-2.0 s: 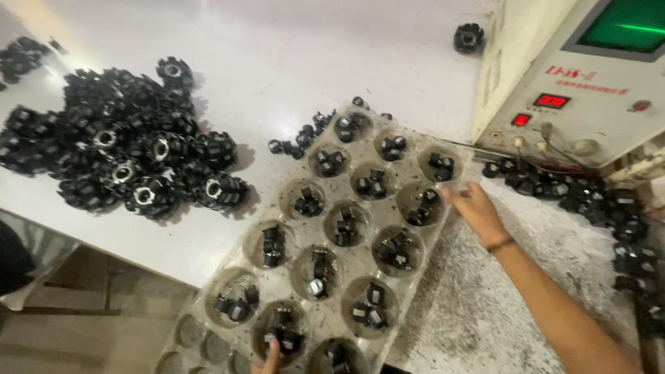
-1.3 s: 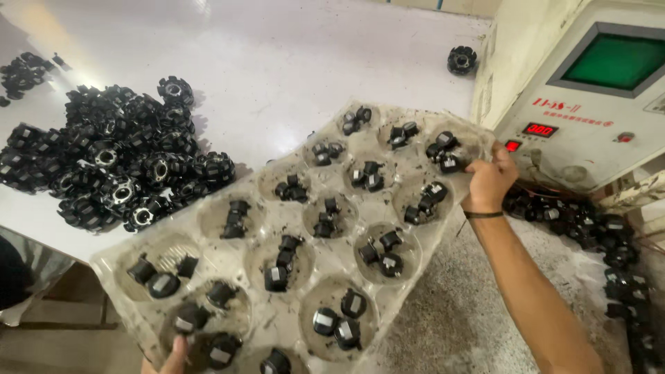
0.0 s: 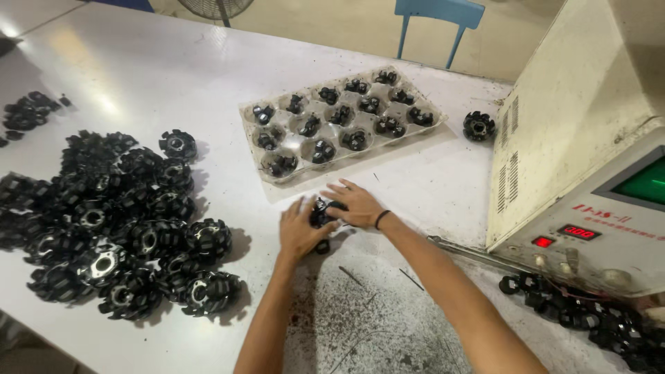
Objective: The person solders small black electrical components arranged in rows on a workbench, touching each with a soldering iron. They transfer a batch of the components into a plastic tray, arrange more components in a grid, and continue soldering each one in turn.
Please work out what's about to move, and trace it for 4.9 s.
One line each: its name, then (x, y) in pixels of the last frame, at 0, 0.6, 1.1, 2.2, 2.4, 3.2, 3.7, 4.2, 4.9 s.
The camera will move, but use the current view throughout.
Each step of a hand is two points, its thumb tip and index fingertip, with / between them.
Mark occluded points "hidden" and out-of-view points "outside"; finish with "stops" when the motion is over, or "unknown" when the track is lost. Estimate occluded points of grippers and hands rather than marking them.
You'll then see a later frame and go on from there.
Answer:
bunch of small black components: (323, 215) (490, 320) (553, 363) hidden hidden hidden hidden hidden hidden
left hand: (339, 226)/(312, 194) (493, 328)/(478, 276) (540, 328)/(523, 282) (473, 371)/(489, 350) (475, 367)/(489, 355) outside/(500, 356) outside/(486, 345) outside/(496, 360) outside/(497, 350)
right hand: (326, 215)/(321, 193) (484, 307)/(484, 278) outside/(602, 347) outside outside outside outside outside outside

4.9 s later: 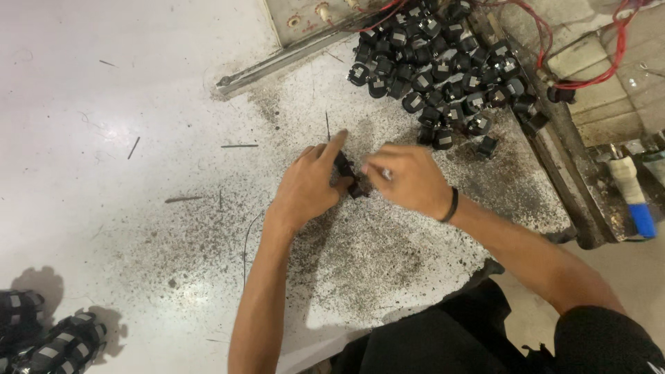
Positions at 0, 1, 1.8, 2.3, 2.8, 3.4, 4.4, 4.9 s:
small black coil component: hidden (428, 129) (363, 153) (398, 166) (381, 180) (359, 199) stops
small black coil component: hidden hidden (437, 149) (437, 149) (433, 153) hidden (373, 230) (373, 230)
small black coil component: hidden hidden hidden hidden hidden hidden (410, 254) (389, 271)
small black coil component: (486, 146) (486, 146) (486, 146) (486, 146) (486, 146) (486, 146) (486, 146) (477, 161)
left hand: (349, 182)/(341, 130) (355, 203)/(345, 139) (350, 198)/(351, 189) (360, 216)/(361, 207) (357, 217)/(358, 211) (364, 231)/(367, 223) (381, 265)/(380, 257) (383, 280)/(385, 269)
right hand: (361, 177)/(366, 174) (431, 150)/(415, 134) (379, 172)/(366, 156) (410, 175)/(401, 156) (418, 169)/(434, 150) (407, 186)/(400, 188) (419, 256)/(422, 255) (464, 165)/(471, 150)

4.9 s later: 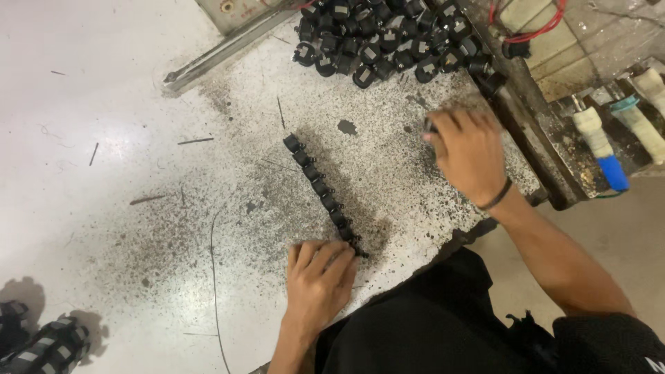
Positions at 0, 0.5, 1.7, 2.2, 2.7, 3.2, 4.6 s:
small black coil component: (356, 247) (356, 243) (348, 233) stops
small black coil component: (431, 126) (377, 161) (355, 247) stops
small black coil component: hidden hidden (296, 106) (299, 112) (305, 120) (299, 110) (301, 113)
small black coil component: hidden hidden hidden (333, 55) (326, 134) (312, 129) hidden
small black coil component: hidden hidden hidden hidden hidden (356, 148) (326, 146)
left hand: (351, 257)/(351, 246) (360, 258)/(355, 244) (292, 112)/(290, 93) (303, 113)/(307, 95) (313, 129)/(314, 103) (325, 148)/(320, 110) (337, 165)/(321, 104)
right hand: (424, 133)/(428, 116) (387, 170)/(379, 146) (311, 67)/(306, 58) (340, 82)/(337, 70) (332, 118)/(339, 120) (364, 156)/(364, 154) (349, 182)/(364, 179)

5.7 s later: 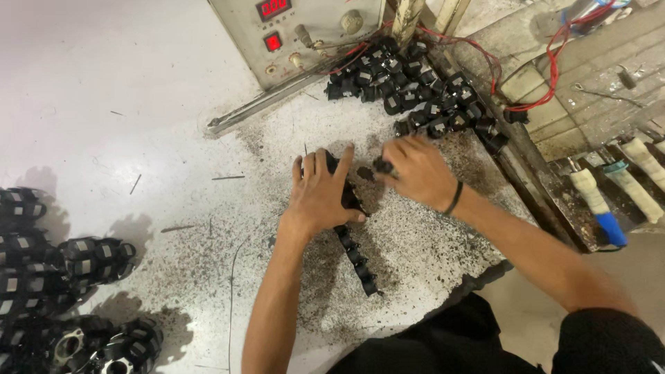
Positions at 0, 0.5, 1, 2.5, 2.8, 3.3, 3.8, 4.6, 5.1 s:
small black coil component: (381, 165) (368, 227) hidden hidden hidden hidden hidden hidden hidden
small black coil component: hidden hidden hidden hidden hidden (364, 160) (339, 142) (347, 155) (341, 145)
small black coil component: hidden hidden hidden hidden hidden hidden (338, 75) (383, 156) (353, 165)
left hand: (362, 223)/(348, 142) (356, 220)/(356, 216) (365, 234)/(364, 230) (382, 263)/(381, 258) (379, 265)/(379, 257) (348, 195)/(345, 186) (325, 163)/(326, 150) (350, 161)/(354, 142) (360, 183)/(360, 144)
right hand: (374, 176)/(383, 153) (373, 246)/(378, 240) (399, 239)/(404, 237) (410, 285)/(409, 276) (418, 185)/(419, 181) (366, 161)/(366, 157) (345, 101)/(332, 98) (379, 171)/(385, 156) (387, 122)/(398, 103)

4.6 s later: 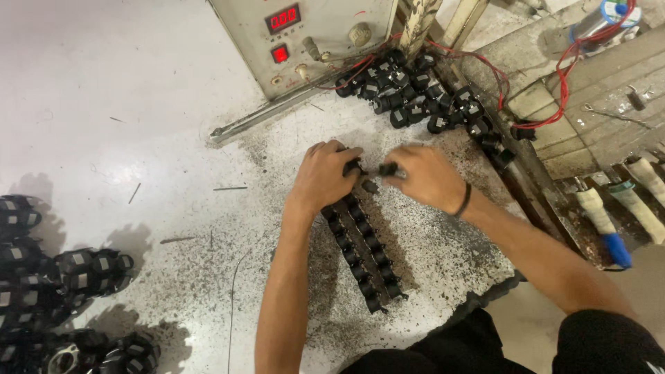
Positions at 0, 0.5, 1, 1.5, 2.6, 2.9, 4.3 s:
small black coil component: (388, 168) (357, 177) (356, 176) hidden hidden hidden (358, 174)
small black coil component: hidden (396, 121) (377, 199) (367, 192) hidden hidden (366, 188)
small black coil component: hidden hidden hidden (391, 228) (366, 193) hidden (372, 202)
small black coil component: hidden hidden hidden hidden (436, 124) (423, 145) hidden
left hand: (354, 172)/(358, 153) (364, 195)/(365, 156) (364, 193)/(364, 156) (374, 209)/(367, 152) (372, 208)/(363, 152) (379, 221)/(365, 149) (385, 236)/(386, 229)
right hand: (383, 183)/(390, 168) (391, 133)/(403, 114) (378, 203)/(386, 205) (395, 230)/(397, 228) (389, 209)/(397, 207) (432, 155)/(428, 142) (465, 140)/(451, 117)

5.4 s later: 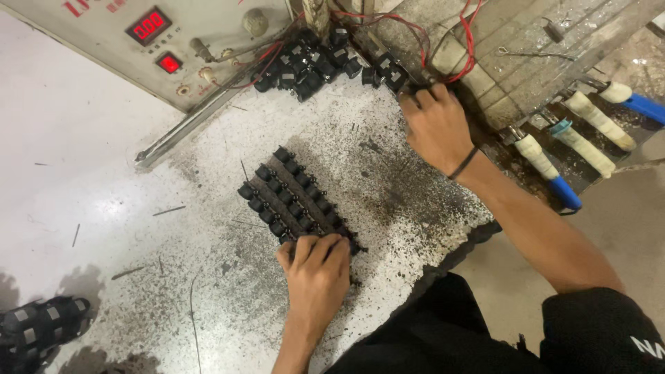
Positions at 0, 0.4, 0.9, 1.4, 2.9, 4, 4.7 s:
small black coil component: (414, 91) (378, 215) (365, 262) stops
small black coil component: hidden hidden hidden (334, 151) (303, 141) stops
small black coil component: hidden hidden hidden hidden (344, 175) (325, 169) (321, 169)
small black coil component: hidden hidden hidden hidden hidden (347, 64) (367, 194)
left hand: (345, 249)/(344, 241) (355, 259)/(353, 246) (357, 253)/(353, 247) (280, 155)/(275, 139) (318, 160)/(319, 134) (335, 191)/(319, 134) (336, 188)/(318, 135)
right hand: (412, 121)/(401, 96) (379, 225)/(376, 205) (372, 265)/(372, 258) (339, 151)/(339, 143) (343, 181)/(349, 173) (351, 90)/(347, 76) (367, 203)/(373, 189)

